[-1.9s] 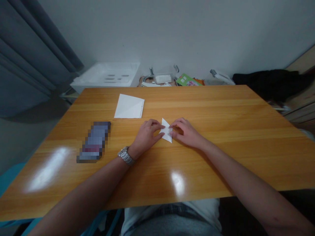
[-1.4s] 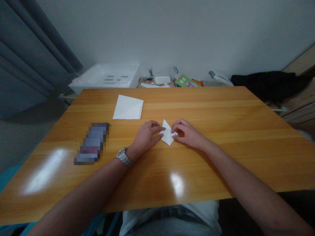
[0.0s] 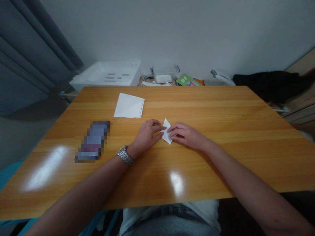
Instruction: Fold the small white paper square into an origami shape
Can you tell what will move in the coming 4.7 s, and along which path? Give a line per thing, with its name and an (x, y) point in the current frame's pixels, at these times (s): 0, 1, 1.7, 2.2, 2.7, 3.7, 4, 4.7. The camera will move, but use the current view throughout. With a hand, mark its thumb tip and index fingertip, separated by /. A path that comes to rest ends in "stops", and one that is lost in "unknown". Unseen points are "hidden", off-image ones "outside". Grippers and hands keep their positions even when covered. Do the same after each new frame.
right hand: (172, 138)/(170, 140) (174, 136)/(171, 137) (172, 136)/(169, 131) (173, 134)/(168, 131) (171, 134)/(169, 132) (173, 132)/(169, 132) (177, 133)/(168, 132) (172, 131)/(168, 129)

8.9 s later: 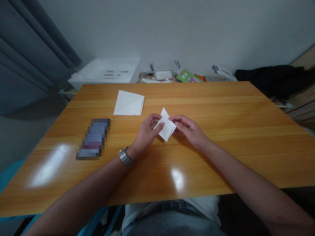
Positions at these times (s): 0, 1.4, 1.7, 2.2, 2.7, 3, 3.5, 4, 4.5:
left hand: (165, 124)/(162, 120) (168, 127)/(166, 120) (168, 127)/(165, 122) (170, 127)/(167, 125) (170, 127)/(167, 126) (169, 127)/(167, 126) (169, 129)/(167, 126) (170, 127)/(168, 124) (169, 127)/(167, 123)
right hand: (174, 123)/(170, 121) (172, 125)/(174, 124) (172, 126)/(176, 119) (170, 128)/(172, 126) stops

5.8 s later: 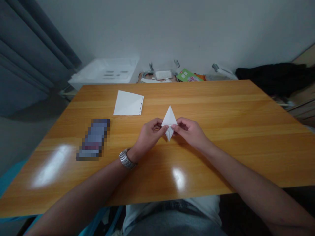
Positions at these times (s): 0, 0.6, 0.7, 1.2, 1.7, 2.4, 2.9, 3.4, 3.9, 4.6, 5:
left hand: (170, 127)/(168, 127) (171, 127)/(168, 129) (170, 126)/(168, 129) (169, 124)/(168, 127) (171, 126)/(167, 130) (173, 129)/(169, 130) (174, 132)/(169, 133) (171, 126)/(168, 128) (170, 126)/(167, 129) (168, 122)/(166, 125) (171, 126)/(168, 129)
right hand: (171, 127)/(172, 129) (171, 128)/(174, 131) (171, 127)/(173, 131) (172, 126)/(173, 128) (172, 127)/(172, 124) (173, 124)/(173, 127) (172, 125)/(174, 128) (170, 128)/(171, 131) (172, 127)/(175, 130) (168, 133)/(171, 137) (167, 134)/(169, 137)

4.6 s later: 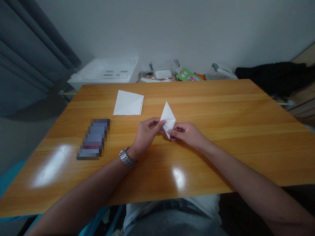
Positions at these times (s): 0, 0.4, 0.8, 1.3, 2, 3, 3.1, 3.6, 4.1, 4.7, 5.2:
small white folded origami paper: (168, 120) (166, 121) (166, 121) (165, 123) (165, 125) (167, 124) (167, 125) (167, 128) stops
left hand: (168, 121)/(166, 125) (171, 126)/(168, 128) (171, 126)/(169, 127) (171, 126)/(169, 132) (172, 128)/(171, 130) (167, 125)/(165, 132) (165, 125)/(163, 132) (165, 132)/(164, 129) (164, 128)/(164, 127) (164, 128)/(168, 125) (166, 130)/(166, 128)
right hand: (168, 132)/(171, 136) (167, 134)/(169, 137) (167, 134)/(169, 137) (167, 135)/(168, 139) (172, 126)/(172, 128) (173, 129)/(171, 124) (172, 130)/(170, 126) (172, 130)/(171, 129) (171, 128)/(171, 127) (171, 128)/(168, 126) (170, 132)/(166, 127)

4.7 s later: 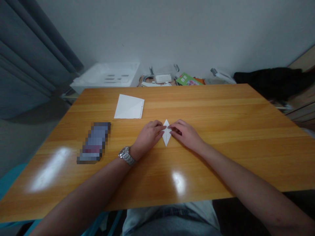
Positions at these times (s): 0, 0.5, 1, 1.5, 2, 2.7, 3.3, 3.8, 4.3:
left hand: (164, 132)/(167, 129) (166, 134)/(166, 132) (162, 134)/(166, 128) (162, 134)/(165, 128) (163, 134)/(165, 128) (162, 135)/(165, 128) (167, 145)/(168, 142) stops
right hand: (171, 132)/(168, 130) (170, 136)/(166, 131) (170, 136)/(166, 130) (171, 134)/(174, 134) (171, 141)/(169, 140) (172, 141)/(171, 142) stops

